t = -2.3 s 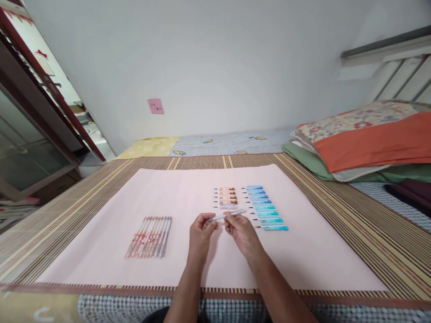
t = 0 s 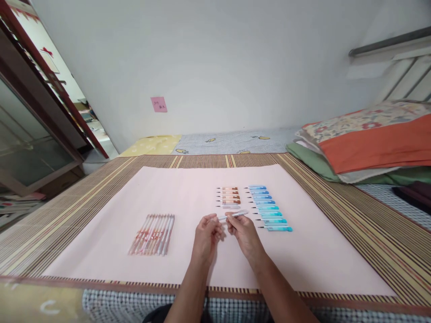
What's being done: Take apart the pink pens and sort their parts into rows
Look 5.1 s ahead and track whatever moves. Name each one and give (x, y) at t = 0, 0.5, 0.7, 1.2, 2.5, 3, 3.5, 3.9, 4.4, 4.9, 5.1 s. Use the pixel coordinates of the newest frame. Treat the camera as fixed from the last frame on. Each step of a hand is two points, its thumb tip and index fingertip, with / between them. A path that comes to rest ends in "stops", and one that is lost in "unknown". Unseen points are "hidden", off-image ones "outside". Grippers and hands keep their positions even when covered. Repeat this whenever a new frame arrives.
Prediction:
pale pink pen barrel: (237, 214) (239, 212) (246, 210) (240, 214) (217, 249) (217, 251) (217, 253) (219, 256) stops
white pen refill: hidden (220, 218) (221, 214) (216, 209) (219, 211) (236, 209) (231, 207) hidden hidden hidden hidden
translucent pen grip section: (220, 219) (211, 221) (210, 219) (208, 217) (211, 217) (218, 216) (219, 219) (224, 223) (230, 212) stops
left hand: (218, 215)/(216, 218) (210, 211)/(212, 226) (208, 210)/(211, 224) (204, 213)/(208, 220) (206, 209)/(211, 221) (212, 211)/(213, 221) (215, 214)/(208, 227) (221, 219)/(214, 230) stops
right hand: (227, 213)/(227, 220) (230, 211)/(228, 213) (237, 209)/(236, 211) (242, 206)/(233, 209) (222, 213)/(223, 211) (248, 202)/(246, 205) (235, 208)/(234, 209) (231, 221)/(227, 222) (239, 213)/(235, 211) stops

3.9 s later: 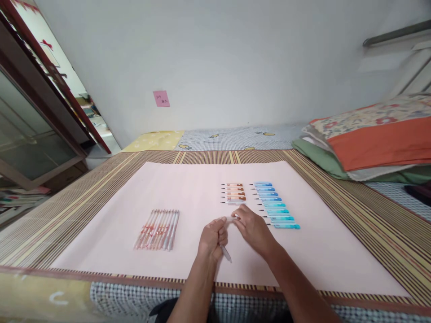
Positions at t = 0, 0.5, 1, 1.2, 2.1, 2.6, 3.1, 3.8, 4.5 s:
white pen refill: hidden hidden hidden hidden (246, 197) (233, 212) (236, 218) (235, 247) (234, 214)
translucent pen grip section: (230, 219) (235, 208) stops
left hand: (227, 215)/(219, 226) (224, 215)/(220, 222) (225, 216)/(220, 224) (226, 217)/(221, 223) (226, 218)/(224, 222) (228, 216)/(230, 225) (226, 216)/(227, 224) stops
right hand: (237, 218)/(232, 218) (244, 209)/(241, 208) (244, 208)/(240, 207) (243, 207)/(241, 206) (246, 197)/(242, 202) (239, 198)/(232, 201) (248, 215)/(246, 216) (242, 240)/(245, 240) (245, 214)/(243, 218)

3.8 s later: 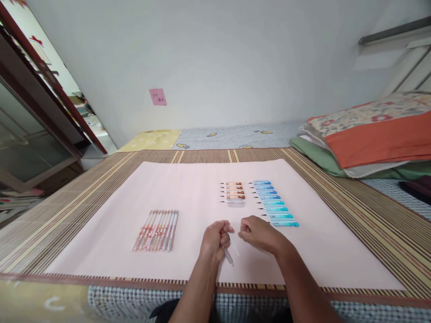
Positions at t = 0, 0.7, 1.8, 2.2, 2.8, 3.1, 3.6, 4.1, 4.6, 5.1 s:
pale pink pen barrel: (228, 255) (226, 254) (228, 256) (228, 256) (228, 256) (227, 256) (220, 242) (225, 228) (237, 212) (237, 209)
white pen refill: (235, 247) (234, 213) (233, 208) stops
left hand: (227, 221)/(227, 223) (225, 219)/(225, 224) (227, 220)/(228, 224) (228, 220)/(228, 224) (227, 221)/(229, 224) (228, 221)/(229, 224) (206, 208)/(211, 213) (198, 209)/(206, 210) (203, 212)/(208, 212) (203, 213)/(209, 212)
right hand: (242, 239)/(244, 239) (243, 213)/(242, 217) (245, 208)/(248, 210) (244, 208)/(247, 208) (244, 208)/(246, 208) (244, 207)/(246, 208) (231, 220)/(232, 223) (225, 229)/(226, 232) (245, 212)/(243, 213) (244, 210)/(241, 210)

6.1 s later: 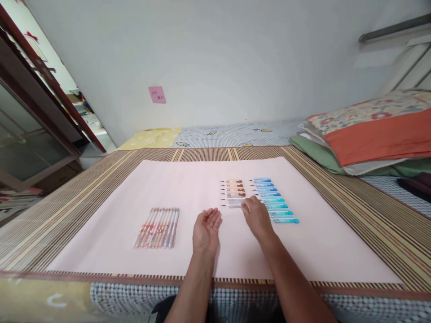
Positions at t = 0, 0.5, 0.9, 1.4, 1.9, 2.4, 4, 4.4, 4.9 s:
left hand: (205, 210)/(211, 210) (206, 211)/(210, 210) (207, 211)/(210, 209) (207, 211)/(210, 210) (207, 211)/(210, 210) (207, 211)/(209, 210) (208, 242)/(206, 255) (167, 233)/(167, 231) (175, 229)/(175, 232)
right hand: (245, 207)/(242, 208) (244, 207)/(242, 210) (245, 206)/(243, 210) (244, 207)/(242, 209) (244, 207)/(242, 211) (265, 194)/(263, 189) (232, 303)/(235, 318) outside outside

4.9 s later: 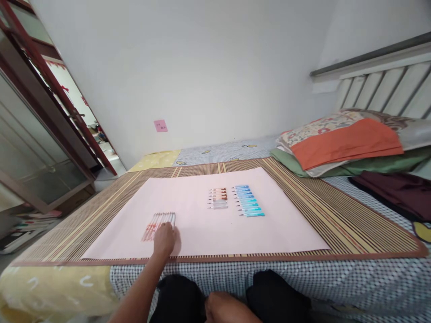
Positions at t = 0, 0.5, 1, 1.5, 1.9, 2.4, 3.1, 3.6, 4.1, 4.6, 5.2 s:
pale pink pen barrel: (174, 224) (190, 222) (208, 215) (215, 208) (222, 206) (224, 207) stops
translucent pen grip section: (174, 216) (190, 207) (194, 205) (204, 210) (209, 213) (212, 214) (212, 212) (212, 212) (211, 213) (210, 213) (204, 213)
left hand: (173, 228)/(173, 231) (190, 225)/(188, 223) (213, 216)/(211, 215) (201, 208)/(200, 209) (210, 214)/(209, 212) (207, 209)/(210, 222) (211, 210)/(210, 211) (212, 212)/(211, 209) (212, 212)/(211, 213) (210, 211)/(208, 214) (200, 207)/(201, 219)
right hand: outside/(211, 322) (209, 321)/(209, 322) (218, 217)/(218, 217) (221, 205)/(224, 213) (217, 206)/(217, 211) (216, 208)/(216, 214) (218, 207)/(219, 214) stops

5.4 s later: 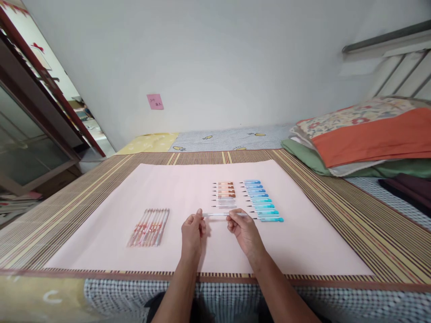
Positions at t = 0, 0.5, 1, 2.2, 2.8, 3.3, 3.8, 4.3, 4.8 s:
pale pink pen barrel: (238, 215) (244, 214) (237, 217) (208, 240) (211, 241) (214, 244) stops
white pen refill: (217, 215) (216, 213) (213, 207) (213, 210) (232, 208) (236, 210) (240, 230) (232, 218) (237, 213)
translucent pen grip section: (205, 215) (203, 214) (201, 213) (204, 215) (212, 213) (216, 214) (217, 214) (221, 216) (227, 212)
left hand: (203, 208)/(203, 221) (200, 209)/(199, 220) (197, 207)/(198, 217) (201, 208)/(199, 222) (206, 209)/(206, 219) (211, 212)/(210, 219) (213, 214)/(212, 218) (216, 215)/(216, 219) (210, 213)/(212, 212)
right hand: (230, 212)/(232, 215) (237, 208)/(233, 210) (235, 209)/(233, 205) (219, 216)/(220, 211) (243, 204)/(242, 206) (247, 203)/(242, 205) (241, 205)/(239, 206) (223, 219)/(218, 215) (235, 213)/(230, 211)

